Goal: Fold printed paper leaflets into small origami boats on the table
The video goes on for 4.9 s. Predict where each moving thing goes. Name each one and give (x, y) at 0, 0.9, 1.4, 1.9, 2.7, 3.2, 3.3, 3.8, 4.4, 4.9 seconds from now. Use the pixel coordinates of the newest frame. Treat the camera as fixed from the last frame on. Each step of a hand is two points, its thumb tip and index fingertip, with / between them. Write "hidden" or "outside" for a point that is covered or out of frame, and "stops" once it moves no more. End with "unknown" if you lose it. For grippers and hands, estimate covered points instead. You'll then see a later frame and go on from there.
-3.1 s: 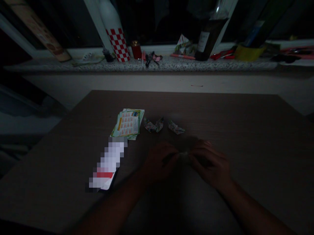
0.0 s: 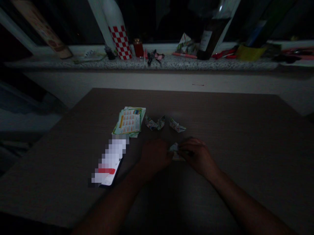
folded printed paper leaflet: (176, 152) (175, 153) (174, 151) (181, 144) (182, 144) (182, 146) (182, 147) (177, 149) (178, 152) (180, 154)
left hand: (173, 153)/(167, 151) (161, 152)/(159, 153) (162, 151)/(162, 151) (169, 143)/(168, 138) (173, 144)/(172, 145) (174, 146)/(173, 149) (174, 147)/(173, 149) (179, 149)/(179, 150) (179, 151)/(180, 152) (181, 153)/(182, 151)
right hand: (179, 152)/(178, 151) (190, 153)/(181, 149) (183, 153)/(179, 144) (190, 144)/(192, 137) (192, 144)/(193, 141) (192, 143)/(194, 142) (192, 143)/(193, 142) (187, 148)/(186, 148) (186, 148)/(185, 154) (188, 150)/(195, 161)

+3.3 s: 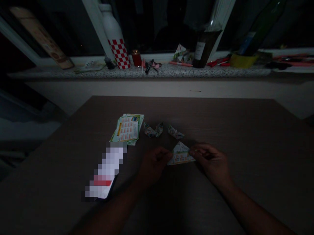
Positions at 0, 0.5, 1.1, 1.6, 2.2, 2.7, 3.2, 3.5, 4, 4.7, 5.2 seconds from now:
folded printed paper leaflet: (181, 155) (175, 157) (177, 160) (179, 163) (181, 154) (180, 150) (180, 157) (180, 167) (178, 162) stops
left hand: (173, 155)/(172, 157) (178, 158)/(178, 158) (178, 159)/(179, 161) (180, 161)/(181, 159) (181, 170)/(178, 150) (172, 156)/(174, 153) (174, 159)/(173, 150) (166, 165)/(179, 153) (172, 169)/(174, 160) (173, 172)/(171, 172) (172, 164)/(172, 164)
right hand: (191, 151)/(192, 150) (186, 157)/(185, 156) (185, 156)/(184, 162) (186, 158)/(194, 170) (192, 151)/(196, 167) (200, 148)/(194, 165) (189, 154)/(186, 154) (187, 158)/(181, 156) (182, 171)/(180, 159) (183, 172)/(176, 172) (184, 165)/(176, 163)

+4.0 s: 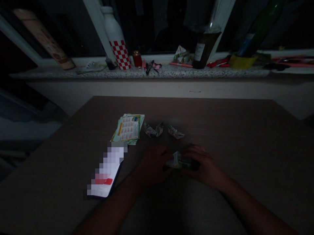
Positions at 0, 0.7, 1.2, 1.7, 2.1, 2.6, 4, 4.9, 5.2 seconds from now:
folded printed paper leaflet: (178, 161) (176, 160) (176, 160) (176, 159) (177, 159) (179, 160) (180, 154) (183, 168) (182, 161)
left hand: (172, 168)/(174, 160) (173, 171)/(172, 171) (172, 164)/(172, 164) (172, 161)/(171, 163) (172, 162)/(172, 163) (172, 162)/(172, 163) (182, 159)/(184, 161) (184, 170)/(183, 168) (183, 164)/(184, 162)
right hand: (182, 171)/(180, 159) (183, 171)/(177, 171) (184, 165)/(176, 162) (183, 162)/(176, 159) (182, 162)/(176, 159) (181, 165)/(173, 157) (188, 155)/(185, 165) (191, 155)/(190, 170) (183, 165)/(189, 179)

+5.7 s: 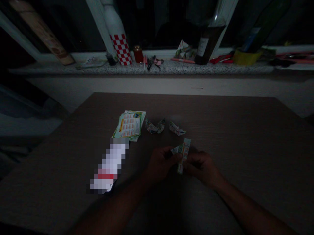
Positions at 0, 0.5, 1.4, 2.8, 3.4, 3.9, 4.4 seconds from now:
folded printed paper leaflet: (183, 153) (180, 148) (182, 153) (175, 151) stops
left hand: (183, 155)/(182, 155) (180, 151)/(179, 151) (178, 157)/(179, 156) (168, 142)/(169, 143) (170, 145)/(167, 142) (172, 148)/(169, 145) (172, 149)/(170, 147)
right hand: (181, 164)/(184, 172) (178, 166)/(185, 173) (189, 154)/(189, 147) (186, 156)/(186, 151) (184, 159)/(180, 154) stops

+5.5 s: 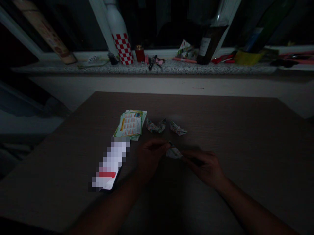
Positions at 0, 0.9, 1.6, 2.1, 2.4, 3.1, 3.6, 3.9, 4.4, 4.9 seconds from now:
folded printed paper leaflet: (174, 151) (180, 153) (189, 159) (183, 156) (181, 152) (181, 145) (180, 146) (181, 149) (189, 157) (194, 170)
left hand: (169, 145)/(166, 143) (170, 149)/(168, 147) (175, 161)/(178, 158) (172, 155)/(171, 151) (168, 151)/(170, 147) (172, 149)/(172, 145) (173, 150)/(171, 148) (174, 152)/(173, 148) (189, 179)/(189, 166) (187, 173)/(186, 169)
right hand: (184, 159)/(179, 155) (193, 153)/(189, 150) (195, 151)/(193, 151) (194, 152)/(192, 150) (193, 153)/(190, 149) (194, 152)/(191, 147) (191, 153)/(188, 147) (189, 154)/(189, 150) (191, 155)/(188, 155) (185, 170)/(190, 173)

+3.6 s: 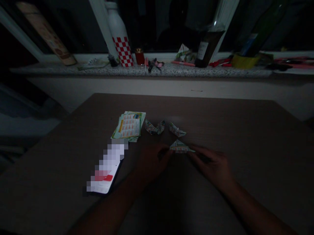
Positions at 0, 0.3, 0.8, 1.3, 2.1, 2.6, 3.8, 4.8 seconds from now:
folded printed paper leaflet: (180, 148) (180, 150) (188, 158) (194, 172) (183, 158) (184, 157) (181, 167) (184, 170)
left hand: (172, 151)/(171, 150) (173, 154)/(172, 149) (189, 181)/(188, 167) (186, 175)/(185, 171) (181, 171)/(180, 165) (179, 161)/(179, 161) (179, 160)/(179, 161) (178, 161)/(181, 155)
right hand: (191, 155)/(188, 148) (189, 155)/(188, 151) (190, 157)/(187, 156) (185, 173)/(190, 175) (192, 170)/(185, 164) (191, 164)/(190, 162) (184, 165)/(180, 162) (187, 163)/(184, 156)

